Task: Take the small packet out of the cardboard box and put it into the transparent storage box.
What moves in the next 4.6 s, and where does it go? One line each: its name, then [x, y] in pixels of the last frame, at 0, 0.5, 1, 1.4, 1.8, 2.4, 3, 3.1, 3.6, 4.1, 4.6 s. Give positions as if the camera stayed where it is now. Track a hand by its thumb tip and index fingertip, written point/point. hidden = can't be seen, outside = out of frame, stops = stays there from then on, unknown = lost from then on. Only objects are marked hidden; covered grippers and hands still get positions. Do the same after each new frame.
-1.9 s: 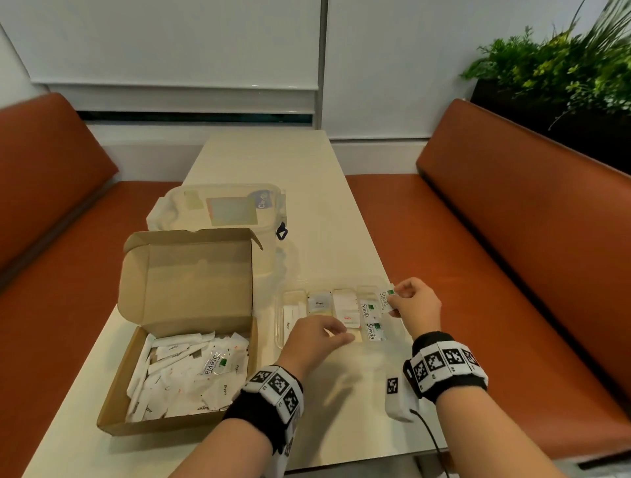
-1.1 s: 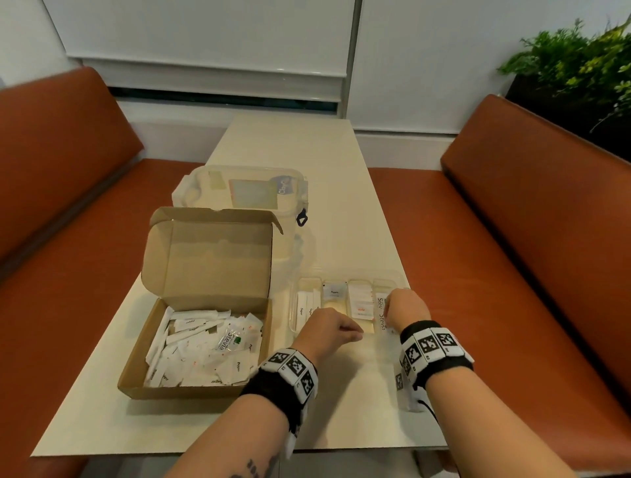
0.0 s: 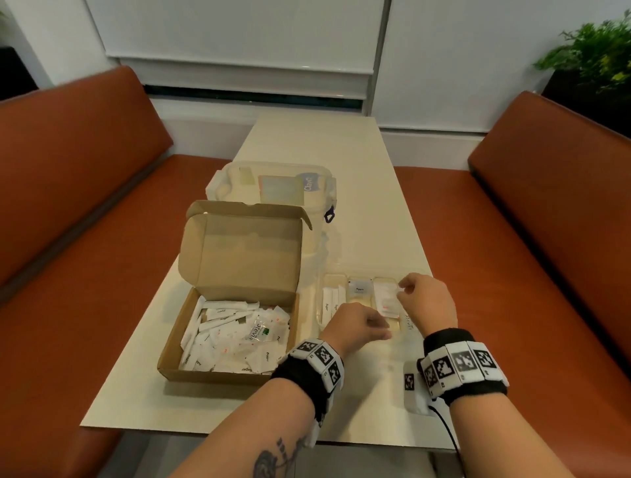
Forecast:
bunch of small white packets: [242, 342] [242, 342] [214, 338] [220, 343] [216, 345] [224, 304] [303, 287] [320, 289] [342, 292] [338, 294] [333, 298]
left hand: [391, 332]/[386, 325] [199, 289]/[197, 282] [172, 316]/[181, 316] [175, 313]/[180, 313] [171, 315]/[181, 313] [171, 315]/[181, 314] [297, 276]/[307, 277] [314, 281]/[322, 278] [336, 282]/[342, 279] [337, 288]/[336, 279] [343, 293]/[339, 285]
right hand: [406, 289]/[400, 283] [250, 317]/[250, 315] [203, 358]/[222, 311] [204, 350]/[237, 314] [189, 361]/[207, 337] [214, 309]/[217, 303] [294, 284]/[293, 279] [312, 289]/[315, 282] [352, 295]/[358, 284] [358, 284]/[359, 285] [348, 282]/[350, 274]

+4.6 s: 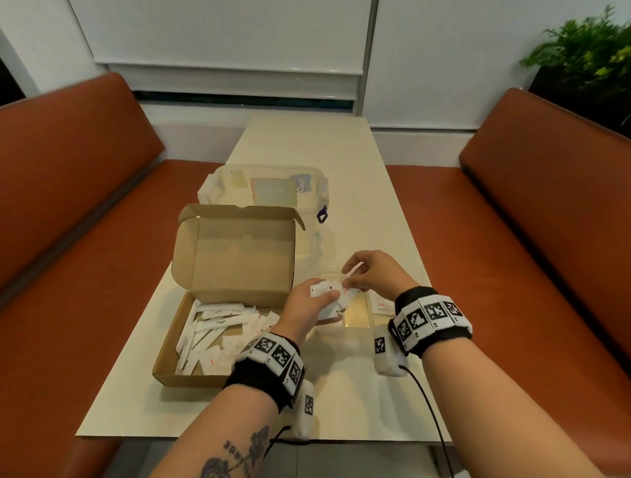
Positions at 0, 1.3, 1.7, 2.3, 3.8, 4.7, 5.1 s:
bunch of small white packets: [328, 298] [334, 296] [335, 297] [340, 297] [326, 282] stops
small white packet: [353, 273] [377, 304] hidden hidden hidden hidden hidden
small white packet: hidden hidden hidden hidden [353, 271] [350, 286] [351, 289]
left hand: [338, 291]/[333, 284] [338, 291]/[332, 281] [340, 292]/[332, 282] [344, 290]/[339, 281] [317, 274]/[324, 271] [314, 278]/[320, 275] [314, 278]/[321, 276]
right hand: [342, 281]/[344, 272] [385, 291]/[378, 292] [385, 292]/[372, 291] [347, 277]/[346, 280] [358, 267]/[361, 268] [361, 278]/[360, 280] [364, 279]/[361, 285]

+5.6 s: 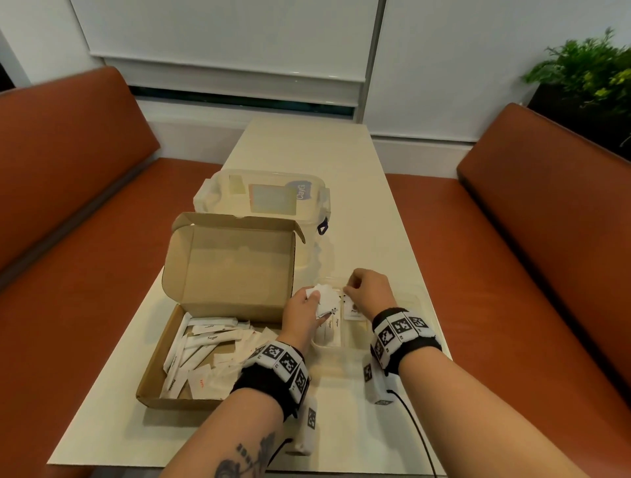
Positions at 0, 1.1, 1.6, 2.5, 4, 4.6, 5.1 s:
small white packet: hidden hidden [340, 298] [350, 303] [351, 307] [350, 306] hidden
left hand: [315, 292]/[322, 291] [326, 295]/[333, 291] [328, 300]/[331, 290] [324, 300]/[321, 289] [323, 297]/[318, 290] stops
right hand: [349, 287]/[349, 289] [329, 305]/[336, 298] [338, 299]/[347, 295] [364, 299]/[357, 301] [365, 299]/[357, 302] [360, 305]/[354, 305] [327, 302]/[335, 297]

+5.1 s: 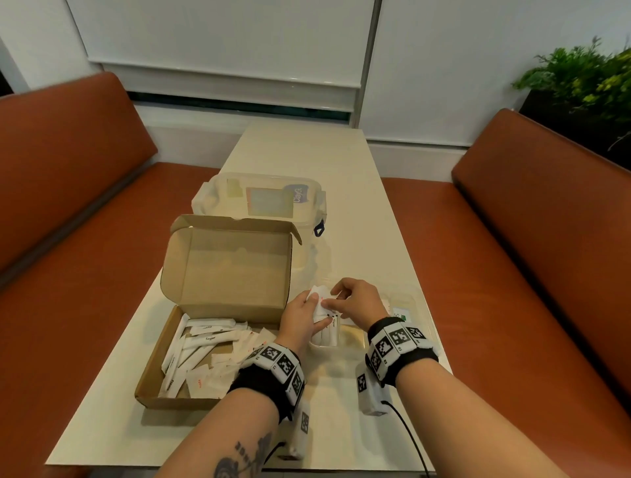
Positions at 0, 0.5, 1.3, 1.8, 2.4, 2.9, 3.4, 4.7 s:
small white packet: hidden [330, 299] [349, 288] [378, 323] [375, 319] hidden hidden hidden
small white packet: hidden hidden hidden hidden hidden hidden [334, 298] [350, 292]
left hand: [316, 295]/[318, 290] [318, 299]/[327, 297] [319, 297]/[327, 294] [320, 297]/[319, 291] [320, 296]/[318, 291] [322, 297]/[329, 294] [324, 309]/[323, 295] [323, 303]/[327, 294]
right hand: [323, 302]/[331, 297] [332, 299]/[335, 300] [354, 282]/[359, 285] [381, 319]/[378, 320] [388, 325]/[385, 324] [336, 295]/[344, 298] [343, 294]/[347, 296] [356, 286]/[355, 286]

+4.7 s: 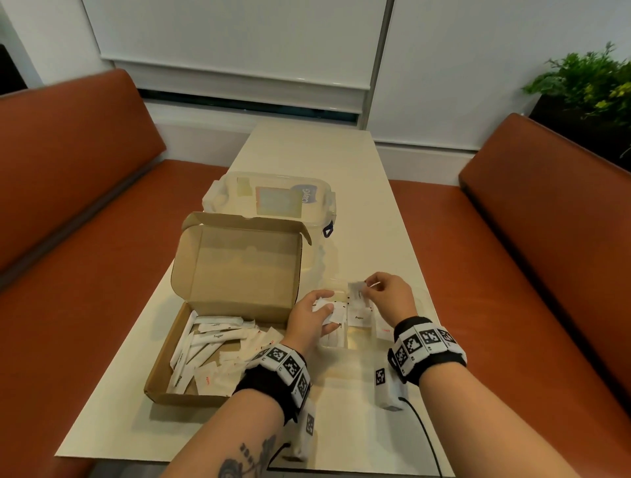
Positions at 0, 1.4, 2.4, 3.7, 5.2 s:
small white packet: hidden [341, 310] [352, 316] [353, 316] hidden
left hand: [331, 304]/[335, 295] [325, 292]/[336, 297] [334, 309]/[345, 302] [331, 306]/[338, 299] [330, 303]/[333, 297]
right hand: [364, 288]/[364, 288] [337, 312]/[343, 303] [354, 303]/[347, 303] [361, 314]/[352, 313] [343, 303]/[353, 308]

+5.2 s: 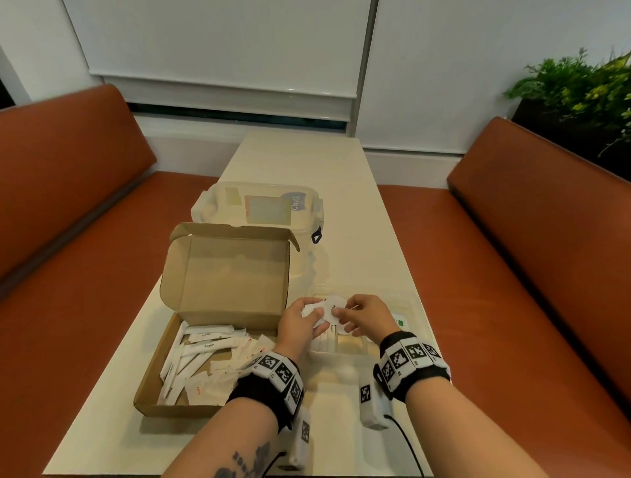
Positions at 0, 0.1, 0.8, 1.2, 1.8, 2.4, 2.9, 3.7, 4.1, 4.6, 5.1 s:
small white packet: [335, 306] [334, 307] [345, 318] [344, 319] hidden hidden hidden hidden hidden hidden hidden
small white packet: hidden hidden hidden hidden hidden [333, 310] [331, 311] [344, 315] [345, 317] [346, 322] [348, 327]
right hand: [332, 308]/[343, 312] [335, 309]/[344, 310] [354, 317]/[349, 318] [351, 315]/[351, 314] [329, 295]/[333, 304] [339, 302]/[337, 302] [332, 315]/[340, 313] [351, 314]/[343, 315] [358, 313]/[353, 315] [328, 305]/[332, 310] [348, 296]/[344, 298]

